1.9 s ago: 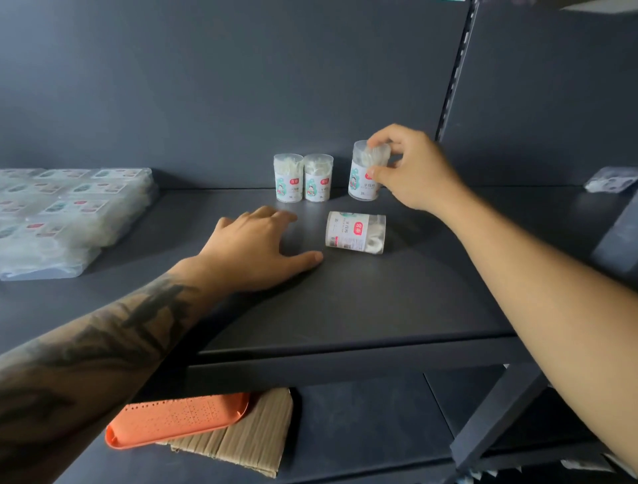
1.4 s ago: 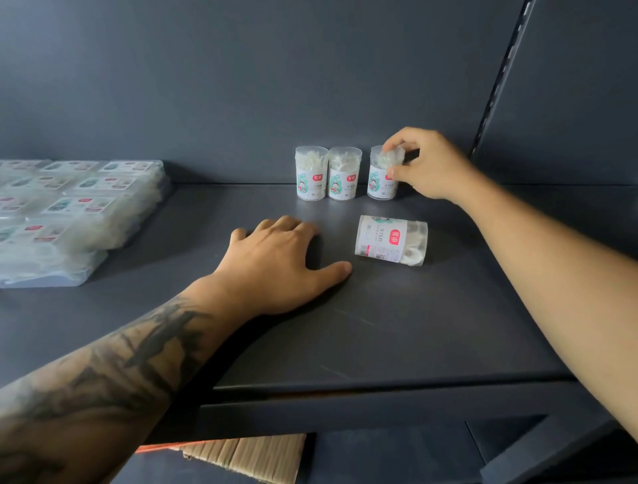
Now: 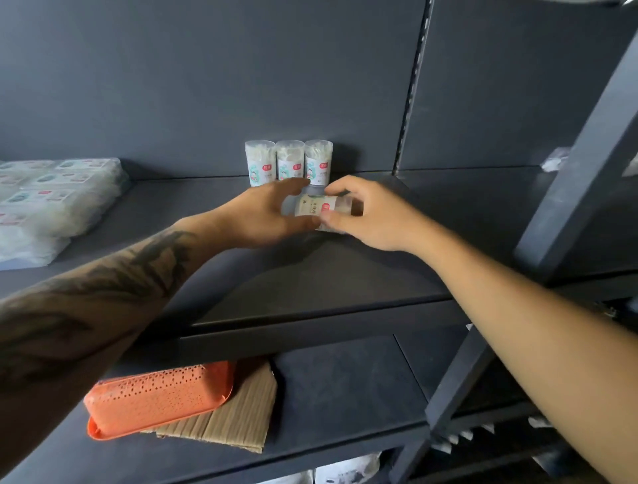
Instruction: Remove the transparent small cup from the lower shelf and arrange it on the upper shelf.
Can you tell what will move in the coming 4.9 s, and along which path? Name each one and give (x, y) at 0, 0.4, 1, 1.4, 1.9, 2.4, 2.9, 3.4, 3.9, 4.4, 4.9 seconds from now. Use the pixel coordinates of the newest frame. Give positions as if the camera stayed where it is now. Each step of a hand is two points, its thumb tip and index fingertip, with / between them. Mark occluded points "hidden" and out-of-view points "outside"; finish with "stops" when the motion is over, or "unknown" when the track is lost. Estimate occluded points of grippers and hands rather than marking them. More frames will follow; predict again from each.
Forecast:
clear cylindrical cup with label: (324, 211) (316, 200) (282, 189) (274, 187) (260, 178) stops
left hand: (320, 221)/(310, 187) (320, 223)/(310, 201) (301, 216)/(269, 190) (262, 230)/(237, 207) (259, 233)/(236, 215) (255, 232)/(234, 217) (266, 263)/(251, 240) (425, 436)/(368, 347) outside outside outside
right hand: (322, 216)/(322, 200) (328, 216)/(329, 172) (286, 181)/(288, 163) (274, 182)/(268, 164) (261, 171)/(257, 154) (269, 178)/(268, 150) (286, 237)/(306, 221) (471, 405)/(456, 329) outside outside outside

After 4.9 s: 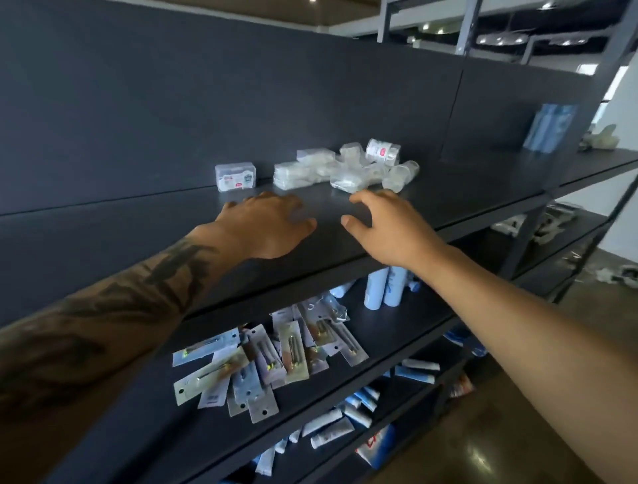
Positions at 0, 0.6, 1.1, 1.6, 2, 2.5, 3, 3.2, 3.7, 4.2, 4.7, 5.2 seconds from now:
clear rectangular floss pick box: (235, 177) (235, 177) (245, 178) (244, 191) (239, 206) (179, 293) hidden hidden hidden hidden hidden hidden
clear rectangular floss pick box: (316, 157) (316, 157) (310, 157) (314, 158) (301, 169) (285, 209) outside hidden hidden hidden hidden hidden
left hand: (315, 216)/(303, 202) (284, 181)/(268, 166) (258, 181)/(246, 165) (270, 189)/(252, 174) (273, 206)/(249, 191) (237, 285)/(195, 260) unknown
right hand: (344, 217)/(353, 199) (320, 166)/(317, 150) (302, 161)/(304, 154) (309, 160)/(307, 151) (297, 174)/(288, 162) (278, 223)/(263, 209) outside unknown

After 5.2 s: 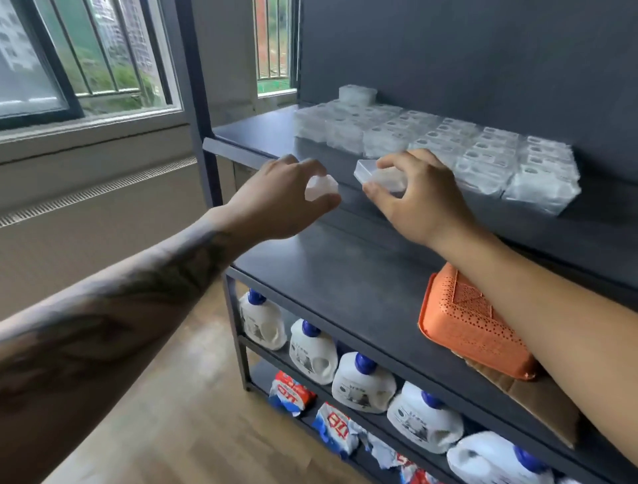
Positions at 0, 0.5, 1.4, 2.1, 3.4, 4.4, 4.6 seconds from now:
clear rectangular floss pick box: (320, 187) (335, 160) (329, 150) (328, 140) (345, 113) (343, 105) (366, 99)
clear rectangular floss pick box: (381, 176) (378, 167) (374, 158) (370, 161) stops
left hand: (340, 194)/(326, 174) (350, 170)/(348, 148) (322, 163)/(332, 149) (324, 136)/(336, 137) (331, 123)/(336, 96) (338, 113)/(344, 85) (332, 114)/(342, 99)
right hand: (368, 183)/(378, 167) (362, 175)/(378, 163) (366, 173)/(383, 160) (343, 153)/(355, 143) (353, 105)/(373, 80) (347, 126)/(356, 103) (365, 112)/(373, 95)

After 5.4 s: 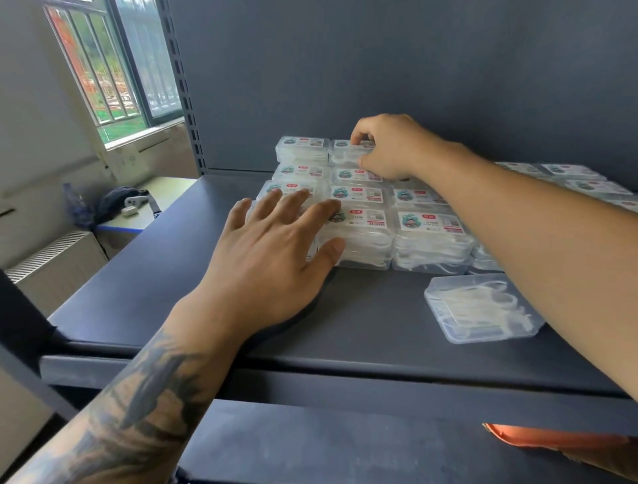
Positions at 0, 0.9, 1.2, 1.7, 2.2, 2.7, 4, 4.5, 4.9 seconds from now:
clear rectangular floss pick box: (483, 307) (483, 307) (490, 324) (485, 316) (486, 305) (468, 268) (439, 182) (410, 159) (407, 155)
left hand: (339, 235)/(332, 197) (470, 317)/(450, 263) (491, 354)/(468, 294) (458, 277)/(458, 280) (458, 301)/(455, 261) (449, 292)/(418, 256) (444, 284)/(413, 207) stops
right hand: (365, 158)/(347, 143) (502, 251)/(487, 249) (497, 350)/(478, 302) (504, 327)/(494, 271) (493, 345)/(500, 252) (491, 260)/(517, 226) (447, 189)/(442, 165) (425, 165)/(410, 152) (425, 157)/(407, 136)

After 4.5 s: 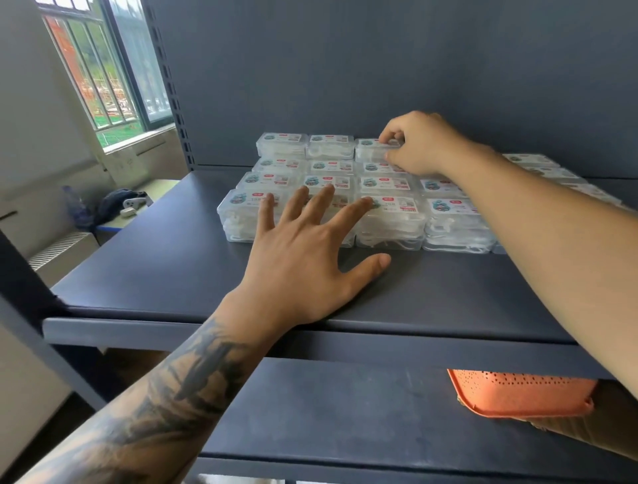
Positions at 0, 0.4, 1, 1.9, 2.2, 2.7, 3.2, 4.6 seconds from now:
left hand: (388, 252)/(369, 187) (390, 253)/(370, 188) (383, 241)/(360, 187) outside unknown
right hand: (391, 156)/(378, 144) (392, 148)/(377, 130) (393, 169)/(386, 162) outside unknown

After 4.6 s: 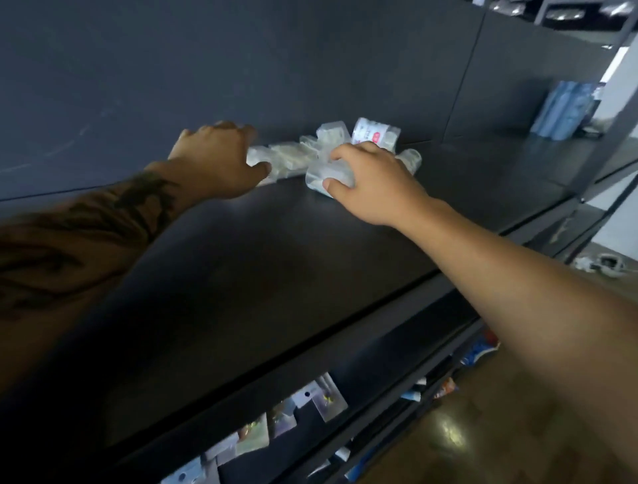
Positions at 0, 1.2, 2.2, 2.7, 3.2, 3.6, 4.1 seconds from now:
clear rectangular floss pick box: (260, 162) (68, 300) hidden hidden hidden hidden hidden
clear cylindrical cup with label: (330, 177) (202, 235) hidden hidden hidden hidden hidden
left hand: (269, 163)/(253, 137) (163, 324)/(102, 284) unknown
right hand: (326, 181)/(334, 158) (254, 270)/(236, 233) unknown

